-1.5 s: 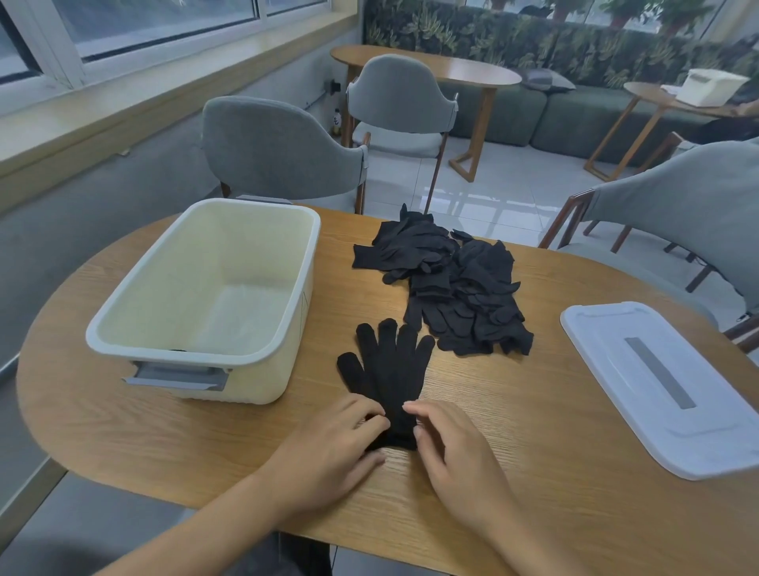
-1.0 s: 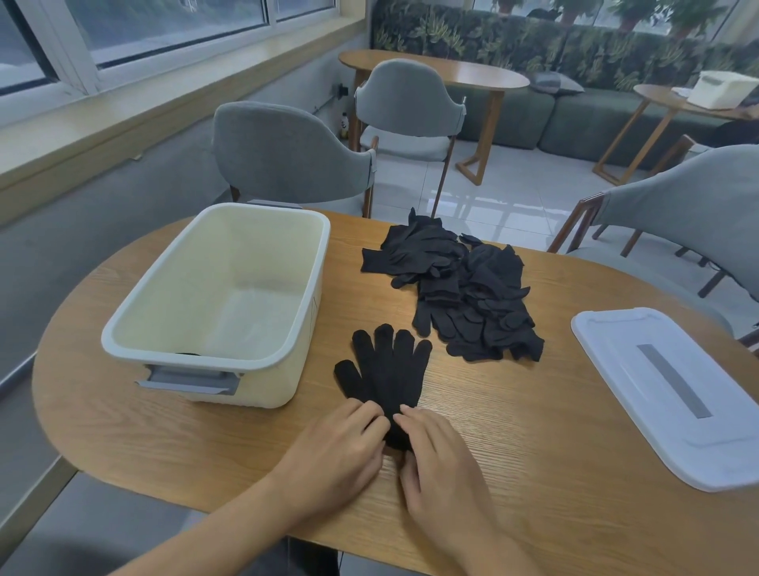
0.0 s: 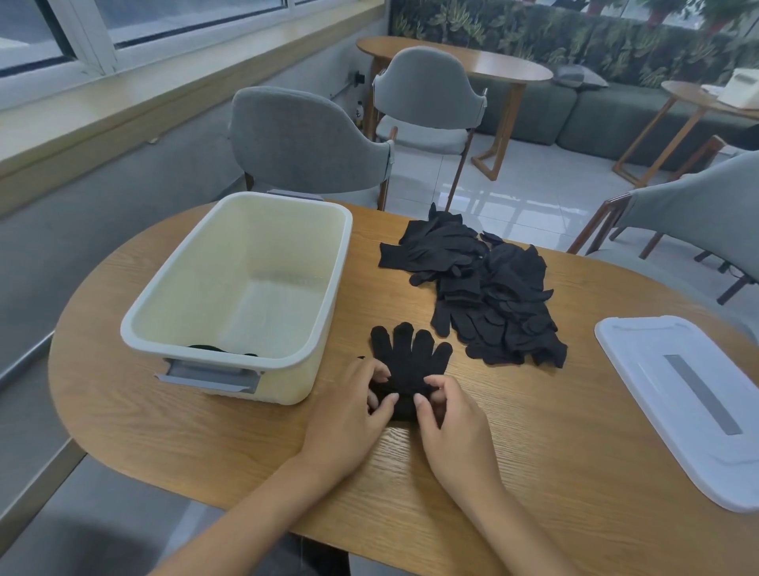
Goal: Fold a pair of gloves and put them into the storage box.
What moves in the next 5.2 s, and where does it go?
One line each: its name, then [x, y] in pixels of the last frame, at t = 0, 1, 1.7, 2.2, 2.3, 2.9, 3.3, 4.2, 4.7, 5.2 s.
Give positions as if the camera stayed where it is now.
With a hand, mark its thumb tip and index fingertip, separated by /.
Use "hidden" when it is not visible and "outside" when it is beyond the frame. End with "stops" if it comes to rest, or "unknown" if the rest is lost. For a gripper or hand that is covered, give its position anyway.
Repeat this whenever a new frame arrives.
pair of black gloves: [406, 378] [409, 376] [413, 369] [413, 367] [413, 368] [414, 380] [417, 379] [421, 367] [413, 370] [414, 320]
left hand: [399, 395]/[393, 378] [403, 422]/[406, 385] [407, 369]/[397, 357] [402, 367]/[403, 360] [401, 367]/[403, 360] [388, 403]/[400, 375] [399, 383]/[403, 366] [408, 354]/[414, 335] [409, 357]/[405, 351] [409, 303]/[412, 294]
right hand: [417, 395]/[423, 379] [420, 427]/[416, 400] [426, 372]/[432, 368] [432, 385]/[427, 376] [429, 399]/[418, 377] [424, 416]/[421, 386] [425, 397]/[424, 376] [429, 362]/[451, 345] [435, 360]/[432, 357] [431, 313]/[426, 303]

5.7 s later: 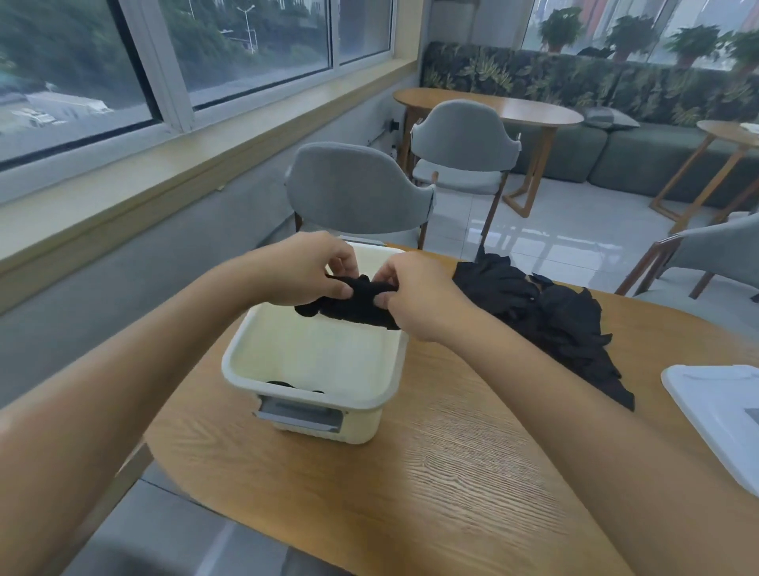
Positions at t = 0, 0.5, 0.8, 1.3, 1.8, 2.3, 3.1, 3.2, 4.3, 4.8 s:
pair of black gloves: [358, 304] [322, 344] [322, 373] [322, 381] [322, 373] stops
black knit glove: [484, 283] [484, 283] [484, 283] [484, 283] [484, 283] [484, 283] [484, 283] [484, 283] [487, 289] [490, 262]
left hand: [351, 289]/[354, 285] [318, 332]/[321, 321] [318, 362]/[322, 348] [312, 369]/[321, 349] [346, 319]/[340, 304] [470, 301]/[455, 287] [452, 382]/[437, 352] [448, 385]/[432, 354] stops
right hand: [382, 294]/[374, 291] [347, 333]/[348, 332] [342, 361]/[345, 366] [340, 373]/[351, 366] [375, 280]/[374, 276] [513, 278]/[505, 270] [509, 363]/[500, 337] [496, 353]/[484, 330] [452, 289]/[445, 279] [511, 222]/[516, 220]

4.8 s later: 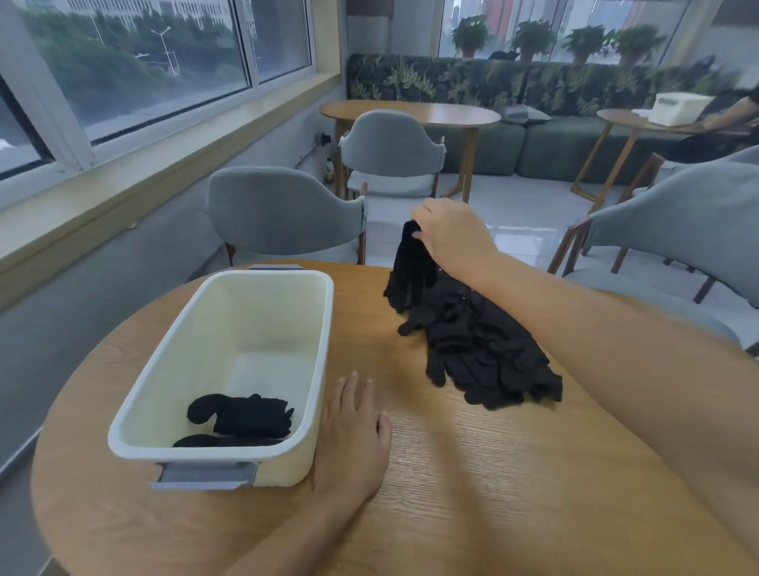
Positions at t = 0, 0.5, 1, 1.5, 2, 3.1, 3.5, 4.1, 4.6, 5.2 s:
black knit glove: [412, 270] [426, 433] [423, 438] [444, 420] [454, 460] [457, 475] [457, 475] [457, 475] [460, 471] [456, 498]
black knit glove: [518, 366] [518, 366] [518, 366] [518, 366] [518, 366] [520, 365] [519, 321] [523, 355] [519, 346] [451, 456]
left hand: [383, 408]/[368, 374] [376, 408]/[367, 375] [370, 406]/[361, 377] [371, 408]/[363, 380] [372, 408]/[364, 380] [375, 407]/[367, 378] [375, 409]/[366, 380] [385, 415]/[389, 394] [448, 517]/[455, 483] [453, 548]/[456, 518]
right hand: [422, 229]/[426, 227] [431, 514]/[457, 511] [432, 484]/[433, 443] [471, 426]/[480, 427] [445, 508]/[446, 481] [556, 355]/[552, 358] [567, 264]/[569, 274] [574, 329]/[550, 322] [541, 293]/[553, 295] [471, 527]/[462, 486]

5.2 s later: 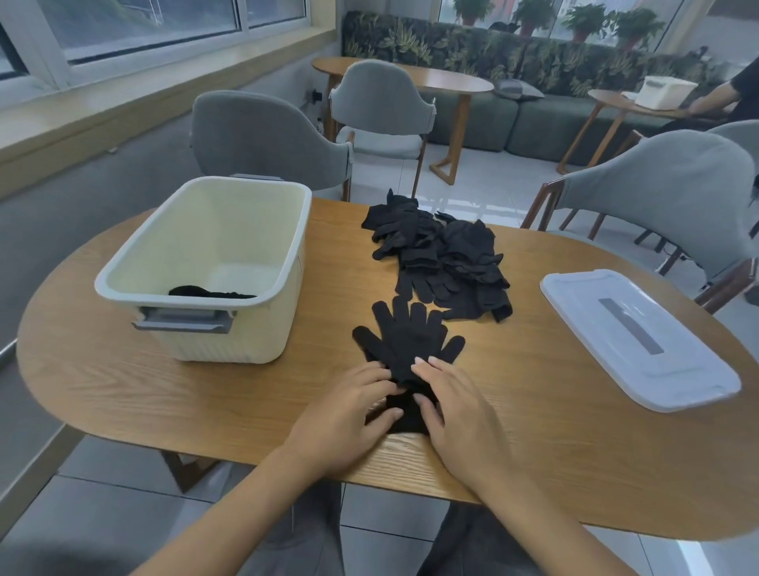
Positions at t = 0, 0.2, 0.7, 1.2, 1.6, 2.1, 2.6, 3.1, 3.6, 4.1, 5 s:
black knit glove: [410, 382] [409, 383] [405, 380] [407, 375] [410, 373] [411, 372] [410, 373] [410, 375] [411, 377] [423, 377] [425, 362]
black knit glove: [409, 348] [411, 351] [412, 363] [414, 359] [416, 355] [416, 357] [416, 364] [416, 368] [414, 373] [428, 377] [430, 365]
left hand: [402, 408]/[407, 390] [404, 408]/[404, 398] [401, 411]/[410, 393] [399, 408]/[400, 407] [401, 407]/[406, 403] [404, 408]/[410, 398] [382, 377]/[386, 378] [409, 415]/[414, 403] [406, 415]/[414, 402] [414, 433]/[414, 407] [416, 385]/[418, 374]
right hand: [420, 398]/[415, 367] [429, 393]/[420, 376] [417, 409]/[404, 380] [433, 408]/[411, 379] [432, 406]/[415, 377] [428, 406]/[416, 379] [413, 401]/[410, 391] [417, 374]/[398, 356] [417, 362]/[410, 332] [476, 372]/[454, 354] [439, 390]/[432, 386]

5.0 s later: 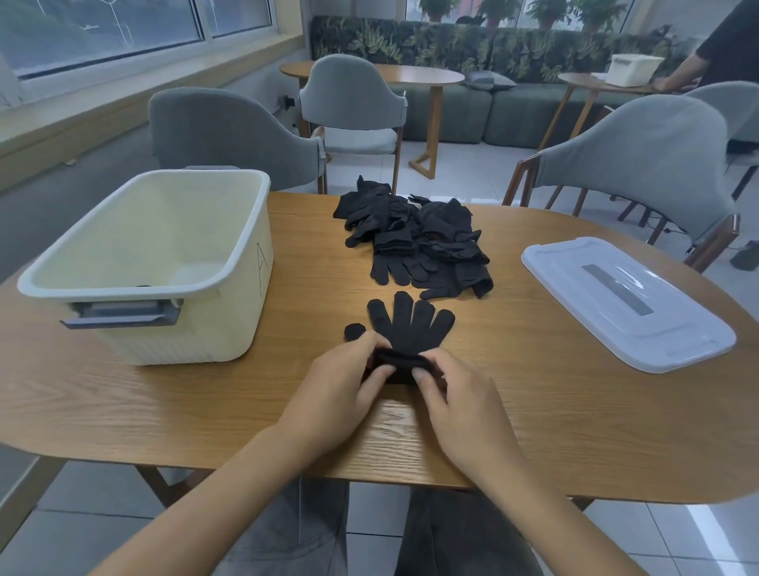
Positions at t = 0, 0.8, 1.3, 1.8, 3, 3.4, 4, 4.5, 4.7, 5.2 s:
black knit glove: [403, 343] [405, 340] [402, 343] [403, 348] [403, 343] [403, 361] [400, 340] stops
black knit glove: [403, 341] [405, 338] [402, 341] [403, 346] [403, 341] [403, 358] [400, 339] stops
left hand: [392, 366]/[394, 353] [393, 359]/[395, 354] [392, 385]/[393, 353] [387, 359]/[390, 346] [391, 350]/[390, 336] [377, 380]/[385, 358] [389, 331]/[380, 331] [393, 329]/[379, 304] [392, 330]/[385, 316] [392, 332]/[390, 325]
right hand: [417, 368]/[410, 366] [416, 377]/[410, 364] [421, 385]/[411, 365] [418, 369]/[418, 355] [423, 370]/[414, 346] [416, 395]/[410, 360] [414, 330]/[415, 331] [406, 330]/[426, 314] [411, 338]/[420, 321] [410, 337]/[406, 328]

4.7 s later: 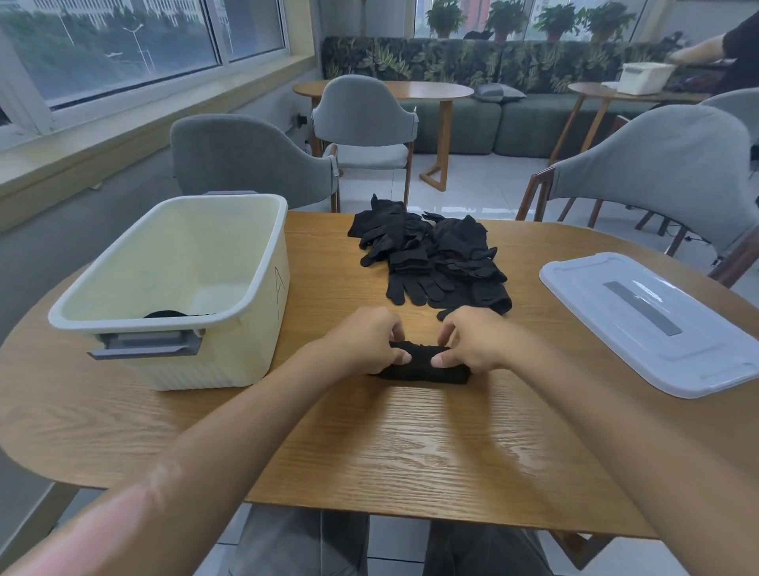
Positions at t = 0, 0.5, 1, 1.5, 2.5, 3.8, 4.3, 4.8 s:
black knit glove: [420, 365] [419, 364] [393, 339] [225, 267] [203, 285] [210, 302] stops
black knit glove: [420, 363] [419, 363] [393, 338] [225, 266] [203, 284] [209, 301] stops
left hand: [410, 354]/[402, 338] [410, 355]/[408, 348] [384, 323]/[385, 317] [242, 250]/[241, 246] [209, 276]/[210, 265] [209, 226]/[195, 221] [334, 239]/[323, 231] [372, 326]/[362, 293]
right hand: [429, 361]/[438, 343] [428, 360]/[424, 350] [406, 331]/[404, 323] [270, 255]/[267, 247] [232, 276]/[240, 282] [246, 193]/[254, 200] [393, 202]/[397, 200] [473, 290]/[463, 273]

